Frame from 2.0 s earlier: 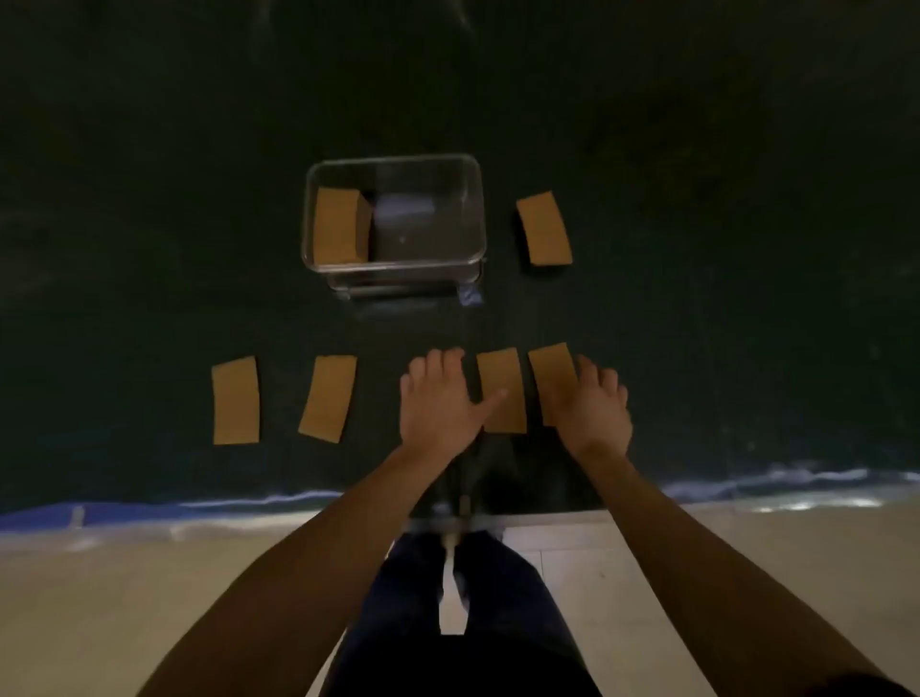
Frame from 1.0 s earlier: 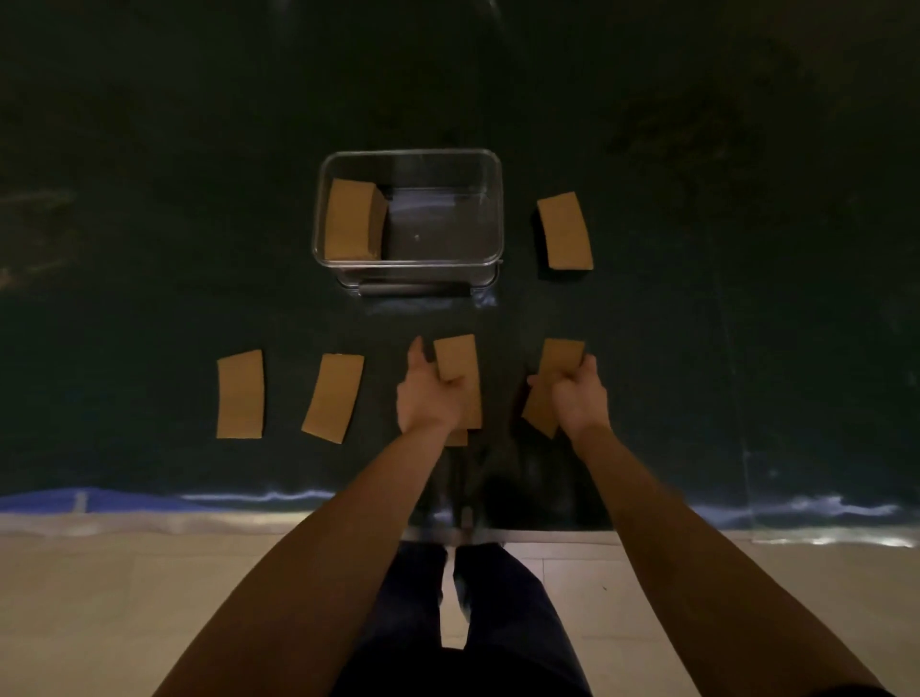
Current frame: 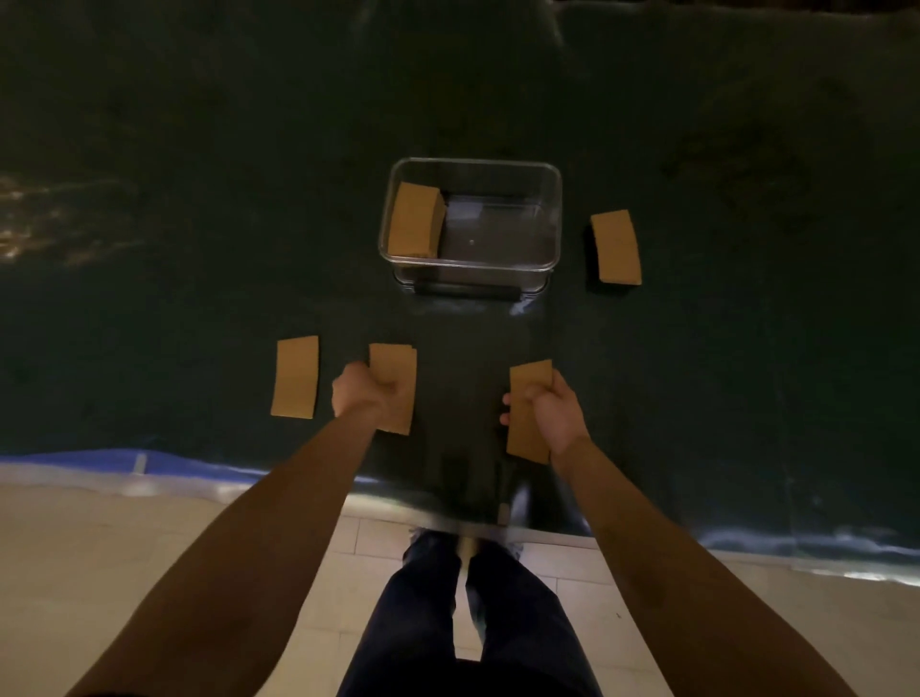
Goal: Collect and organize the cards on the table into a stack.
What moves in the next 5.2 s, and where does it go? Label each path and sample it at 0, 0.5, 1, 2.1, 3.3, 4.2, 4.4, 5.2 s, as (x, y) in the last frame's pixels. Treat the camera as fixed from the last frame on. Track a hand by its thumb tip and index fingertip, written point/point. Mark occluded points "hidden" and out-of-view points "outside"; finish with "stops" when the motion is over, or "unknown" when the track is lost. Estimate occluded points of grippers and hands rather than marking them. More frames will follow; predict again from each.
brown cardboard card: (295, 377) (295, 377) (295, 377) (295, 377) (383, 382) hidden hidden hidden
brown cardboard card: (394, 387) (453, 386) hidden hidden hidden hidden hidden hidden
bunch of brown cardboard cards: (529, 410) (512, 404) (475, 393) (450, 394) (430, 390) (424, 398) (427, 399) (456, 353)
left hand: (396, 387)/(367, 380) (462, 389)/(447, 370) (480, 395)/(463, 389) (421, 385)/(414, 301) (369, 344)/(380, 339) (411, 469)/(460, 319) (412, 461)/(468, 331) (446, 425)/(493, 304)
right hand: (529, 391)/(530, 371) (483, 371)/(487, 367) (473, 359)/(452, 369) (433, 365)/(428, 357) (401, 336)/(405, 340) (397, 345)/(404, 340) (399, 350)/(397, 341) (462, 315)/(444, 312)

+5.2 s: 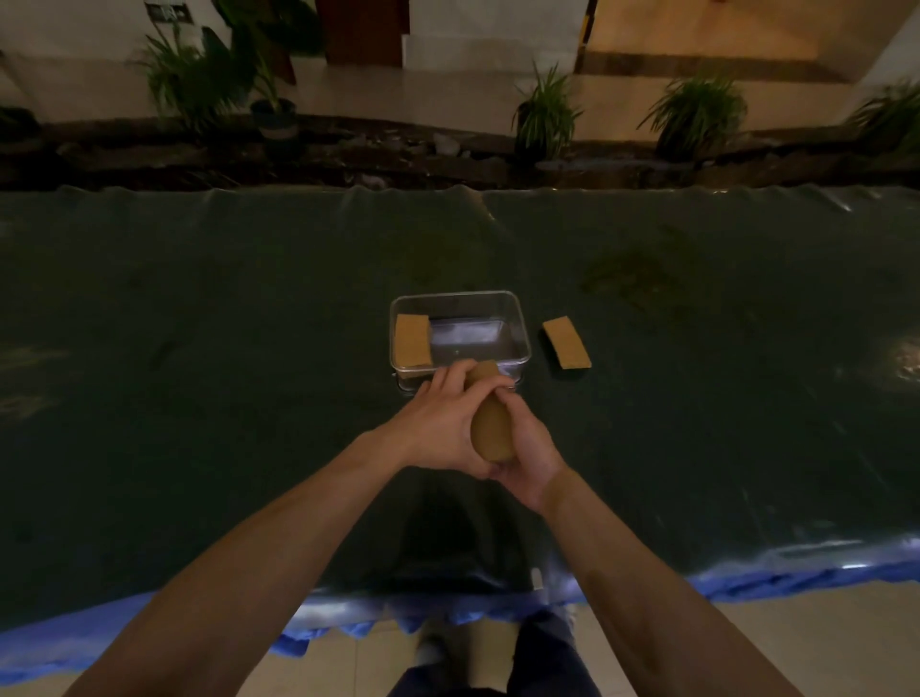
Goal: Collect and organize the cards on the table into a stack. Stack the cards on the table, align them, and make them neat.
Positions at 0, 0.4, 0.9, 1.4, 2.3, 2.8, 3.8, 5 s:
bunch of brown cardboard cards: (490, 418) (520, 382) (603, 308) (595, 313) (568, 337) (563, 342) (572, 331) (393, 499)
left hand: (494, 474)/(510, 378) (528, 437)/(545, 332) (599, 312)/(597, 311) (589, 315)/(578, 311) (559, 340)/(550, 338) (556, 345)/(538, 344) (571, 332)/(573, 342) (386, 523)/(388, 481)
right hand: (492, 387)/(473, 392) (521, 353)/(505, 356) (618, 289)/(598, 296) (612, 305)/(606, 306) (582, 326)/(582, 329) (578, 333)/(580, 335) (579, 330)/(575, 341) (407, 519)/(398, 470)

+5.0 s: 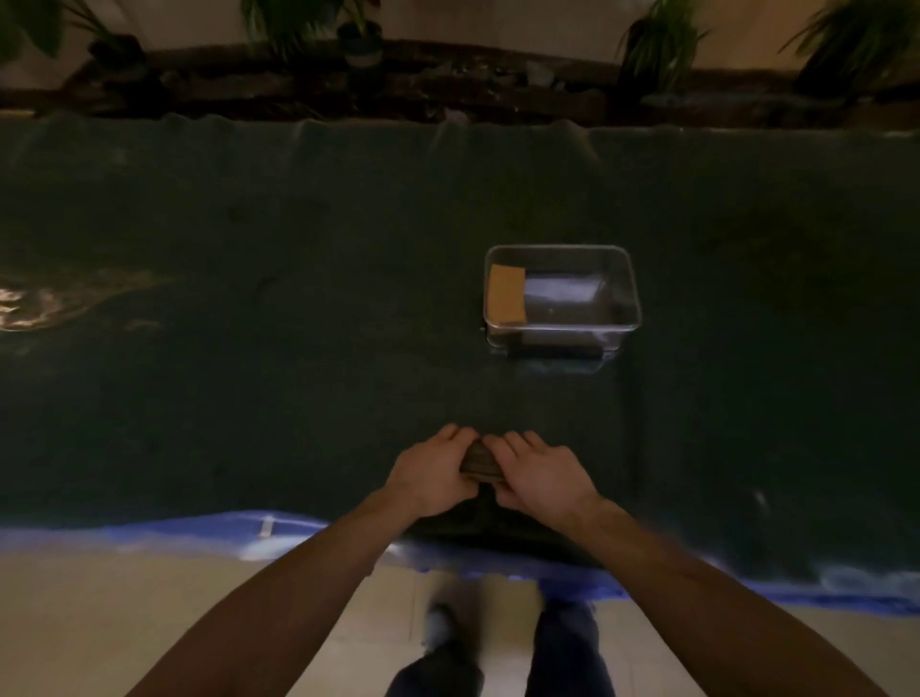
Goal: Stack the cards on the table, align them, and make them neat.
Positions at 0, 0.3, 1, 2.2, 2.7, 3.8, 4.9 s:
bunch of brown cardboard cards: (482, 461) (489, 468) (477, 470) (482, 471) (490, 472) (506, 475) (495, 471)
left hand: (474, 484)/(475, 441) (474, 492)/(471, 453) (477, 488)/(471, 432) (466, 462)/(443, 431) (481, 508)/(472, 444) (471, 491)/(481, 453) (470, 485)/(483, 449)
right hand: (496, 484)/(488, 433) (495, 491)/(504, 448) (491, 492)/(505, 458) (488, 492)/(502, 456) (489, 494)/(503, 457) (538, 511)/(582, 463) (490, 499)/(514, 439)

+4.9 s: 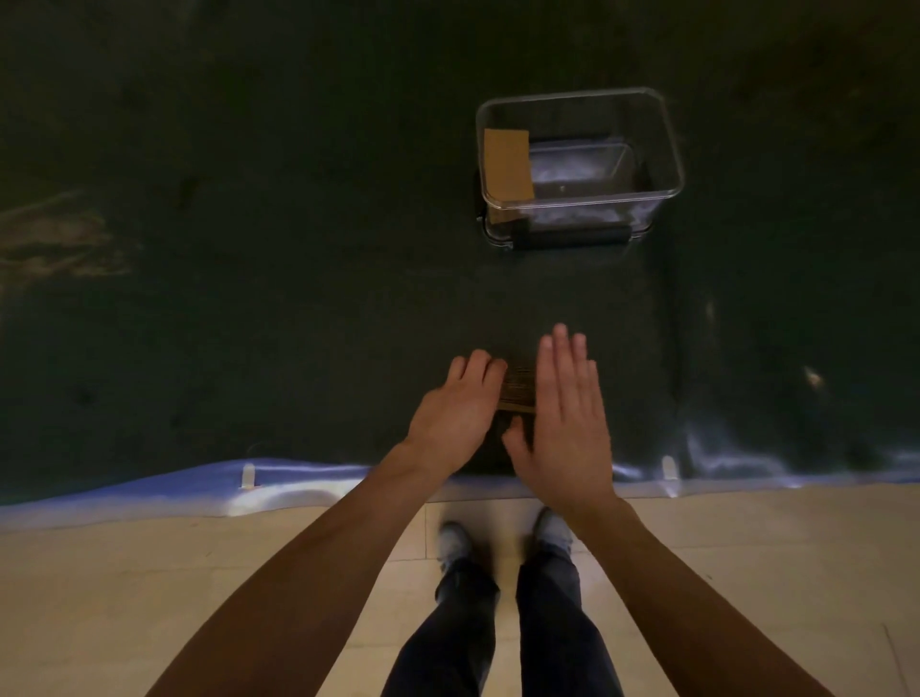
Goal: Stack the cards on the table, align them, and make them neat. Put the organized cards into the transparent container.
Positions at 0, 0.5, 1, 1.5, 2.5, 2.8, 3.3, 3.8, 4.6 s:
bunch of brown cardboard cards: (516, 387) (512, 387) (526, 389) (510, 387) (500, 376) (498, 382) (499, 373) (488, 333) (530, 313)
left hand: (486, 405)/(497, 362) (488, 398)/(498, 357) (493, 404)/(502, 363) (468, 412)/(467, 376) (462, 401)/(459, 365) (464, 407)/(457, 364) (465, 400)/(461, 367) (462, 328)/(460, 315) (550, 263)/(522, 271)
right hand: (514, 420)/(540, 345) (521, 434)/(533, 361) (530, 416)/(545, 378) (530, 412)/(545, 379) (522, 402)/(537, 358) (517, 408)/(533, 354) (519, 402)/(528, 360) (492, 374)/(507, 373) (552, 256)/(544, 267)

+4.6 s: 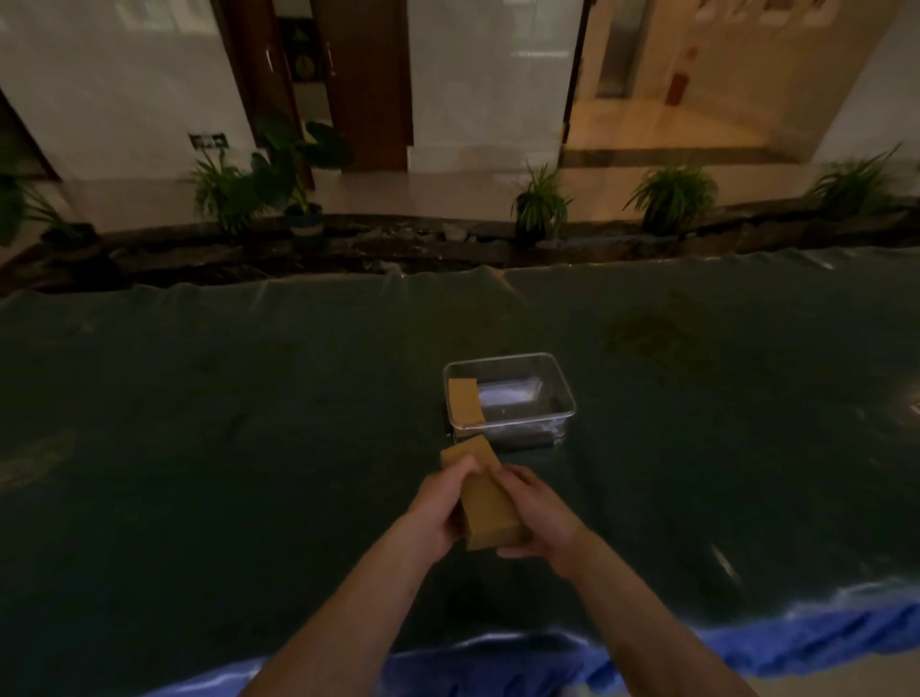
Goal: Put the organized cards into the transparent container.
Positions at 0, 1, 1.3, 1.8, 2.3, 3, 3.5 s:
bunch of brown cardboard cards: (484, 494) (572, 349) (570, 333) (547, 348) (537, 399) (546, 402) (546, 402)
left hand: (491, 464)/(479, 469) (579, 323)/(554, 352) (575, 317)/(558, 333) (545, 336)/(531, 348) (536, 386)/(518, 389) (538, 391)/(539, 399) (539, 391)/(536, 402)
right hand: (490, 460)/(489, 466) (582, 324)/(570, 330) (579, 312)/(569, 316) (557, 328)/(548, 337) (564, 382)/(555, 379) (565, 385)/(557, 378) (562, 378)/(561, 374)

